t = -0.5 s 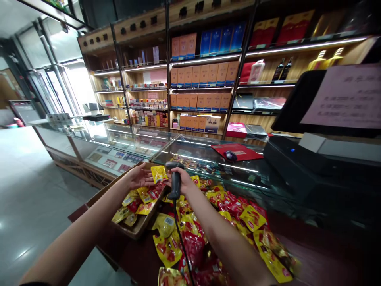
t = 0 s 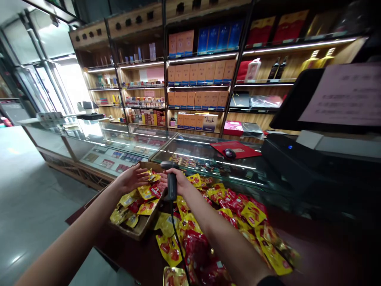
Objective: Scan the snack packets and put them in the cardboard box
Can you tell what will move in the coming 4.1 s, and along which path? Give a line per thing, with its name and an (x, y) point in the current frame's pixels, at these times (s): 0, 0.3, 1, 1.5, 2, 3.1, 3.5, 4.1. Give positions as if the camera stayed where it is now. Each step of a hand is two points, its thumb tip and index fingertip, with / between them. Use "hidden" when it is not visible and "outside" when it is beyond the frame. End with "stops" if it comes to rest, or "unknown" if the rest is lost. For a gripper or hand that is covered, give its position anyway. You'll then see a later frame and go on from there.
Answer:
black barcode scanner: (194, 188) (204, 193) (225, 202) (223, 204) (223, 208) (213, 216) (214, 216) (220, 209)
left hand: (142, 166)/(148, 170) (178, 171)/(184, 178) (206, 184)/(201, 183) (203, 195)/(203, 186) (198, 178)/(194, 179) (203, 182)/(194, 180) stops

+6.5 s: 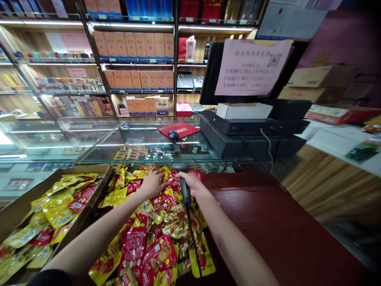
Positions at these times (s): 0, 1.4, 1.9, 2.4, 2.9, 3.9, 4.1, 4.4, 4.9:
black barcode scanner: (184, 184) (174, 186) (168, 188) (163, 191) (164, 191) (108, 191) (78, 189) (105, 192) (171, 188)
yellow snack packet: (164, 173) (161, 183) (150, 179) (149, 178) (150, 178) (80, 191) (46, 190) hidden hidden
left hand: (168, 184)/(167, 178) (162, 182)/(154, 168) (152, 177)/(149, 175) (151, 177)/(148, 175) (153, 179)/(149, 177) (74, 177)/(83, 181) (42, 176)/(50, 179) (65, 179)/(73, 176) (151, 179)/(152, 177)
right hand: (176, 176)/(177, 175) (167, 176)/(165, 176) (157, 186)/(157, 184) (151, 187)/(157, 194) (152, 188)/(158, 194) (93, 183)/(95, 182) (60, 180)/(63, 180) (92, 183)/(91, 182) (162, 181)/(161, 179)

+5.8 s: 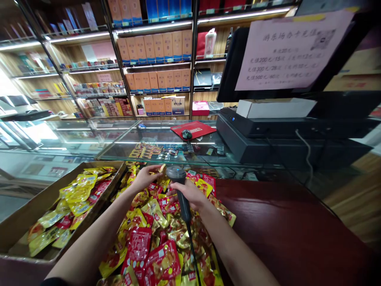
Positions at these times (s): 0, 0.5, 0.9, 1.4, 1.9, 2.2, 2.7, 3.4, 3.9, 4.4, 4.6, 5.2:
black barcode scanner: (181, 191) (174, 195) (166, 202) (166, 202) (166, 202) (167, 201) (165, 194) (58, 199) (107, 194) (178, 191) (202, 190) (200, 190)
gold foil snack packet: (162, 173) (153, 173) (153, 178) (153, 179) (153, 178) (153, 179) (143, 189) (23, 225) hidden hidden hidden hidden
left hand: (163, 174)/(163, 168) (152, 167)/(151, 166) (153, 171)/(152, 171) (154, 172)/(152, 172) (153, 173)/(152, 172) (153, 172)/(152, 173) (144, 178)/(145, 180) (22, 190)/(33, 192) (79, 179)/(90, 181) (170, 174)/(170, 176) (180, 174)/(178, 177) (189, 182)/(185, 180)
right hand: (169, 185)/(171, 183) (162, 192)/(165, 194) (153, 198)/(157, 202) (153, 198)/(158, 204) (153, 198)/(158, 204) (154, 198)/(158, 203) (157, 181)/(155, 181) (46, 190)/(42, 193) (98, 184)/(94, 185) unknown

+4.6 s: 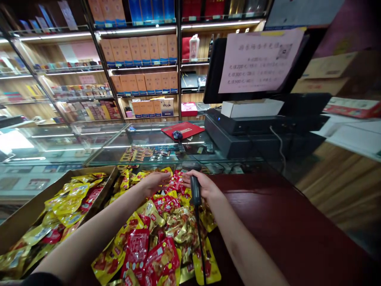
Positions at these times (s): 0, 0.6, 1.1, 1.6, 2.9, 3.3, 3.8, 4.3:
black barcode scanner: (195, 187) (193, 187) (185, 189) (171, 201) (166, 206) (177, 196) (172, 195) (89, 207)
red snack packet: (177, 183) (180, 182) (172, 184) (152, 177) (153, 179) (157, 182) (148, 189) (50, 210)
left hand: (173, 173)/(172, 176) (183, 180)/(178, 179) (175, 181)/(173, 181) (155, 173)/(153, 173) (157, 174)/(155, 175) (159, 178)/(156, 179) (132, 168)/(144, 182) (32, 187)/(57, 198)
right hand: (187, 174)/(187, 174) (185, 176)/(187, 177) (178, 179)/(179, 181) (159, 197)/(161, 195) (154, 203)/(159, 207) (169, 186)/(168, 184) (166, 183)/(163, 182) (78, 197)/(75, 199)

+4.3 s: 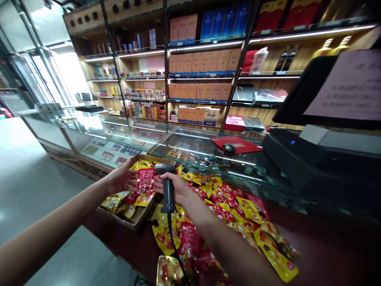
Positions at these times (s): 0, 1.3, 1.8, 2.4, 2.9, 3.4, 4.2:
black barcode scanner: (168, 188) (254, 210) (248, 211) (245, 207) (241, 209) (238, 210) (233, 211)
red snack packet: (146, 180) (129, 201) stops
small red snack packet: hidden (231, 195) (226, 194) (223, 187) (208, 172) (211, 170) (210, 173)
left hand: (133, 160)/(143, 173) (217, 174)/(222, 190) (222, 186)/(221, 191) (226, 191)/(220, 187) (209, 174)/(208, 173) (212, 172)/(212, 171) (213, 175)/(211, 173)
right hand: (161, 178)/(160, 179) (247, 196)/(245, 195) (240, 194)/(239, 194) (237, 197)/(234, 194) (231, 201)/(230, 201) unknown

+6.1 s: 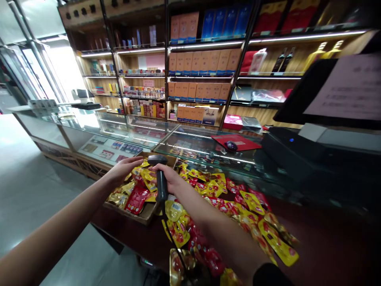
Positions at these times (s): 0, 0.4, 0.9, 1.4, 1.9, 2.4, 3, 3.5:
black barcode scanner: (161, 179) (214, 187) (242, 202) (241, 201) (250, 196) (235, 200) (229, 204) (228, 205)
small yellow snack packet: hidden hidden (221, 188) (218, 189) (222, 180) (217, 168) (213, 171) (215, 171)
left hand: (146, 161)/(145, 158) (203, 173)/(198, 169) (226, 185)/(218, 182) (223, 197)/(217, 188) (229, 186)/(223, 183) (224, 171)/(219, 167) (219, 175)/(212, 172) (220, 174)/(213, 170)
right hand: (153, 168)/(151, 169) (207, 174)/(205, 174) (234, 189)/(236, 191) (233, 188)/(233, 189) (242, 186)/(238, 184) (226, 193)/(226, 195) (220, 200)/(223, 203) (218, 201)/(222, 204)

